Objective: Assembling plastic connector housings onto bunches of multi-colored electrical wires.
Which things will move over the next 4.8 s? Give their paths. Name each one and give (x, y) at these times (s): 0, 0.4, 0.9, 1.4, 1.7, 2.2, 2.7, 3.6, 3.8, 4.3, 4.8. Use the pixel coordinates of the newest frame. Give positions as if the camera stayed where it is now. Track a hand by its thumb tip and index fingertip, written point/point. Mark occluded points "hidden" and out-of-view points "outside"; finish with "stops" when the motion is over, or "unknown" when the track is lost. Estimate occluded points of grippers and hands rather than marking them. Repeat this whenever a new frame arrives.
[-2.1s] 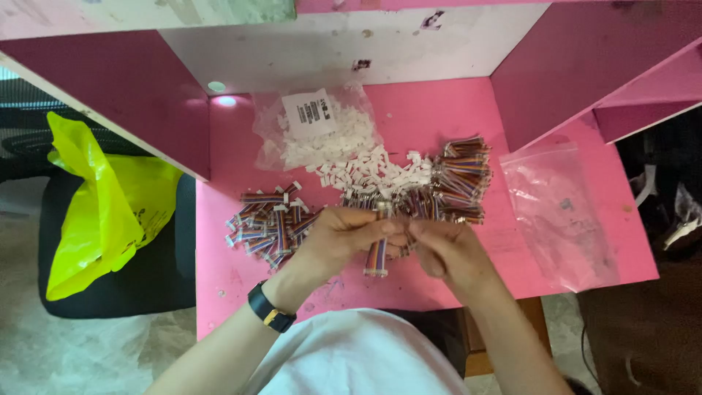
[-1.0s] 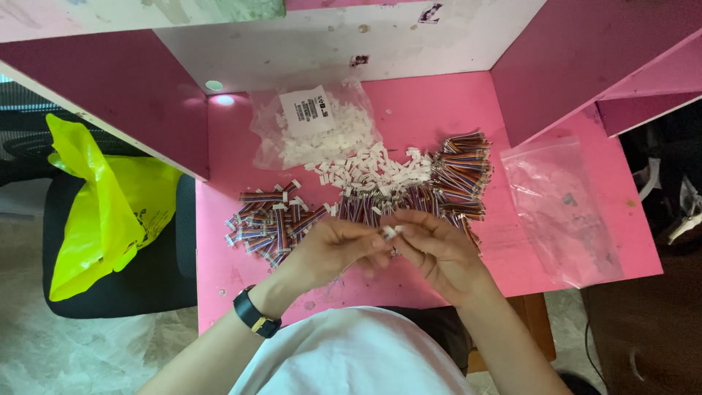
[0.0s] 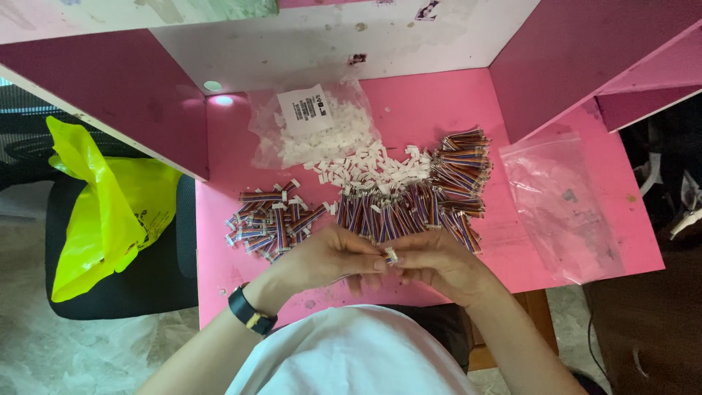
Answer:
multi-colored wire bunch: (362, 267) (351, 267) (352, 265) (354, 263) (356, 259) (363, 253) (372, 249) (359, 247) (357, 246) (286, 230) (292, 246)
multi-colored wire bunch: hidden hidden hidden hidden hidden hidden hidden hidden hidden (459, 234) (441, 229)
white plastic connector housing: (392, 256) (391, 250) (389, 250) (387, 250) (385, 249) (391, 237) (389, 240) (379, 245) (378, 245) (338, 236) (298, 227)
left hand: (375, 264)/(382, 269) (377, 257)/(380, 265) (376, 255)/(377, 264) (374, 258)/(378, 258) (371, 253)/(373, 263) (371, 240)/(378, 249) (367, 246)/(378, 254) (364, 255)/(364, 269) (365, 251)/(364, 266) (298, 227)/(296, 203) (390, 246)/(397, 249)
right hand: (402, 261)/(387, 245) (403, 251)/(387, 237) (402, 250)/(387, 234) (399, 252)/(386, 235) (388, 256)/(383, 240) (393, 244)/(385, 229) (394, 245)/(385, 232) (381, 253)/(376, 242) (377, 254)/(373, 241) (459, 251)/(471, 247) (451, 239)/(454, 254)

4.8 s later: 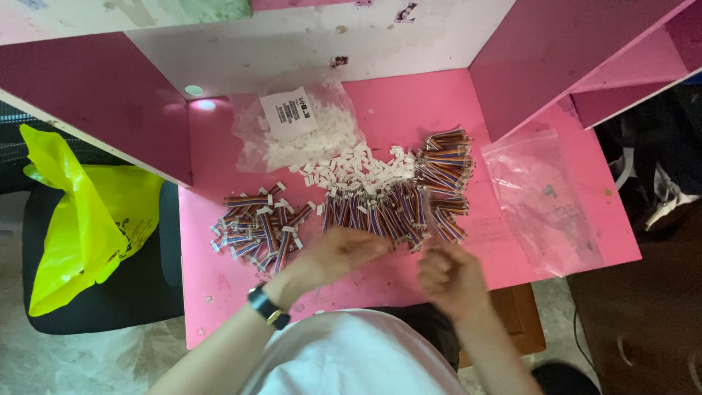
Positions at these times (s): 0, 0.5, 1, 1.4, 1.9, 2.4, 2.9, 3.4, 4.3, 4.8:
multi-colored wire bunch: (433, 228) (377, 224) (372, 266) (356, 239) (344, 261) (349, 265) (336, 266) (334, 263) (338, 250) (251, 232)
white plastic connector housing: hidden hidden hidden (371, 205) (374, 240) (379, 254) (376, 250) (372, 249) (362, 247) hidden
left hand: (382, 246)/(389, 250) (381, 233)/(393, 233) (390, 249)/(391, 265) (360, 220)/(371, 226) (357, 250)/(366, 256) (363, 260)/(370, 265) (361, 257)/(365, 263) (360, 260)/(365, 261) (347, 252)/(344, 272) (260, 229)/(262, 240)
right hand: (443, 239)/(447, 253) (383, 265)/(378, 274) (391, 225)/(384, 240) (395, 230)/(383, 201) (389, 246)/(376, 228) (383, 254)/(373, 246) (387, 250)/(375, 240) (387, 247)/(376, 238) (362, 256)/(360, 245) (380, 168)/(396, 137)

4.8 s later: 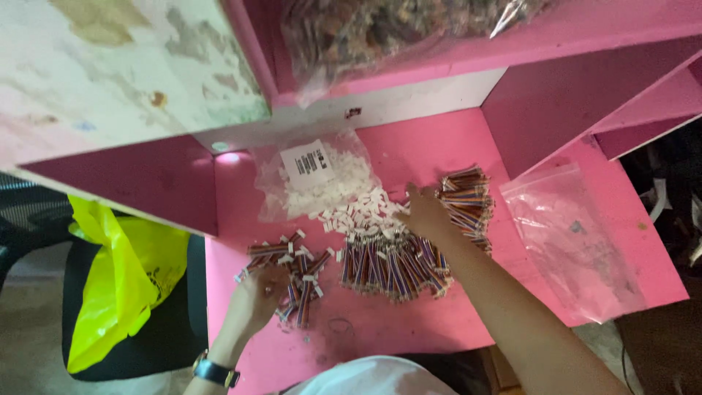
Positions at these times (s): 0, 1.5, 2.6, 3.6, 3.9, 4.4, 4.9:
multi-colored wire bunch: hidden (466, 264) (369, 262) (362, 311) (359, 322) (353, 321) (349, 332)
white plastic connector housing: hidden hidden hidden (384, 274) (385, 294) (383, 291) (388, 301)
handful of white connector housings: hidden hidden (415, 291) (421, 311) (412, 300) (409, 309) (418, 315)
left hand: (282, 284)/(284, 295) (345, 293)/(349, 291) (386, 270)/(389, 280) (376, 289)/(385, 290) (374, 304)/(385, 304) (369, 310)/(378, 309) (369, 321)/(379, 321)
right hand: (396, 214)/(411, 183) (462, 238)/(460, 255) (382, 289)/(389, 291) (407, 256)/(388, 281) (404, 279)/(389, 266) (396, 292)/(381, 284) (400, 303)/(384, 291)

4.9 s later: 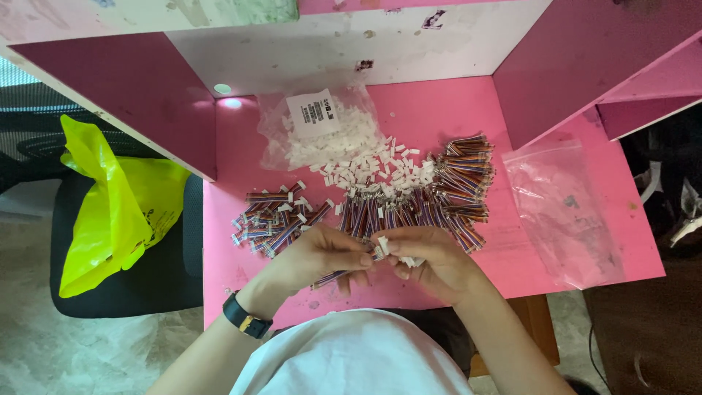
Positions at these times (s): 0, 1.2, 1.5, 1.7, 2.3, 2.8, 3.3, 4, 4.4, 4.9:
multi-colored wire bunch: (341, 272) (343, 263) (353, 250) (352, 249) (355, 240) (322, 245) (313, 253) (312, 250) (312, 250) hidden
multi-colored wire bunch: hidden hidden hidden hidden hidden hidden (427, 218) (413, 212) (392, 220) (375, 236)
white plastic connector housing: (382, 247) (380, 247) (379, 242) (379, 240) (376, 241) (347, 225) (319, 233) (320, 234) (320, 234) hidden
handful of white connector housings: (410, 261) (414, 261) (410, 242) (406, 243) (405, 244) hidden hidden (432, 264) hidden hidden
left hand: (363, 261)/(371, 264) (367, 259)/(371, 257) (366, 253)/(368, 253) (368, 251)/(370, 250) (359, 244)/(366, 257) (337, 238)/(346, 237) (339, 229)/(348, 219) (400, 225)/(407, 225) (405, 223)/(402, 238) (384, 216)/(393, 216)
right hand: (394, 248)/(378, 238) (390, 251)/(380, 235) (384, 253)/(379, 239) (378, 251)/(375, 239) (375, 250)/(373, 235) (402, 222)/(396, 224) (422, 242)/(431, 243) (415, 234)/(427, 269) (397, 252)/(403, 266) (398, 260)/(389, 261)

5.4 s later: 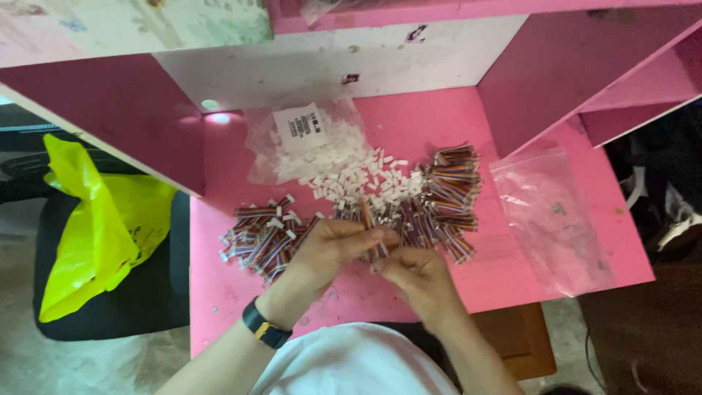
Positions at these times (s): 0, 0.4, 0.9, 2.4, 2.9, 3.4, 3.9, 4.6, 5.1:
multi-colored wire bunch: (373, 229) (371, 253) (374, 266) (368, 274) (365, 279) (353, 261) (346, 272) stops
white plastic connector housing: hidden hidden (380, 224) (375, 229) (375, 231) (377, 227) (375, 245) (379, 253) (381, 258)
handful of white connector housings: hidden hidden (427, 234) hidden hidden hidden (409, 264) (414, 267) (420, 274)
left hand: (374, 238)/(387, 238) (378, 235)/(387, 243) (386, 255)/(397, 255) (384, 257)/(386, 267) (380, 258)/(382, 268) (370, 241)/(376, 239) (363, 256)/(372, 252) (365, 264)/(375, 263) (360, 271)/(372, 268)
right hand: (382, 268)/(380, 278) (409, 232)/(403, 225) (393, 237)/(386, 228) (389, 226)/(386, 243) (387, 228)/(381, 240) (393, 214)/(376, 222) (396, 233)/(379, 235) (394, 246)/(378, 241) (392, 262)/(380, 253)

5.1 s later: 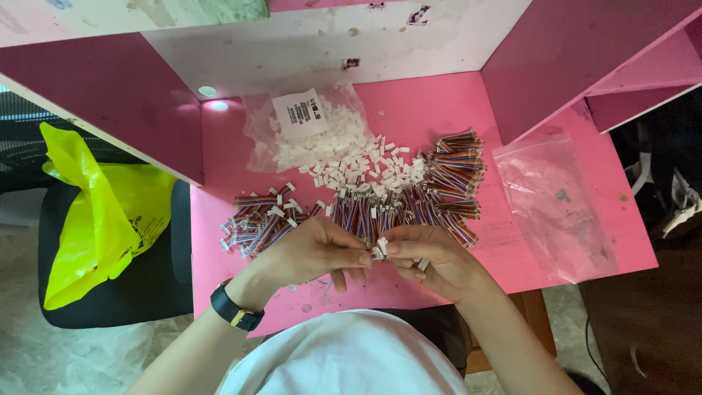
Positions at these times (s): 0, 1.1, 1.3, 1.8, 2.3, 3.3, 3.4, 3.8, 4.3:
multi-colored wire bunch: (342, 264) (331, 264) (331, 264) (340, 257) (346, 248) (344, 246) (346, 242) (344, 242) (351, 236)
white plastic connector housing: (382, 247) (377, 248) (378, 247) (372, 248) (372, 240) (368, 244) (367, 242) (362, 241) (376, 235)
handful of white connector housings: (421, 263) (410, 242) (408, 242) (405, 243) (402, 246) (397, 248) (397, 244) (397, 246) hidden
left hand: (360, 260)/(372, 257) (362, 257)/(368, 260) (363, 257)/(368, 260) (361, 254)/(365, 260) (358, 249)/(362, 263) (348, 252)/(348, 266) (350, 251)/(352, 264) (353, 249)/(349, 263) (364, 244)/(365, 230)
right hand: (392, 251)/(380, 242) (388, 256)/(380, 240) (388, 253)/(377, 238) (380, 256)/(376, 243) (372, 257)/(372, 243) (367, 255)/(367, 243) (368, 252)/(366, 240) (366, 252)/(366, 242) (377, 244)/(375, 232)

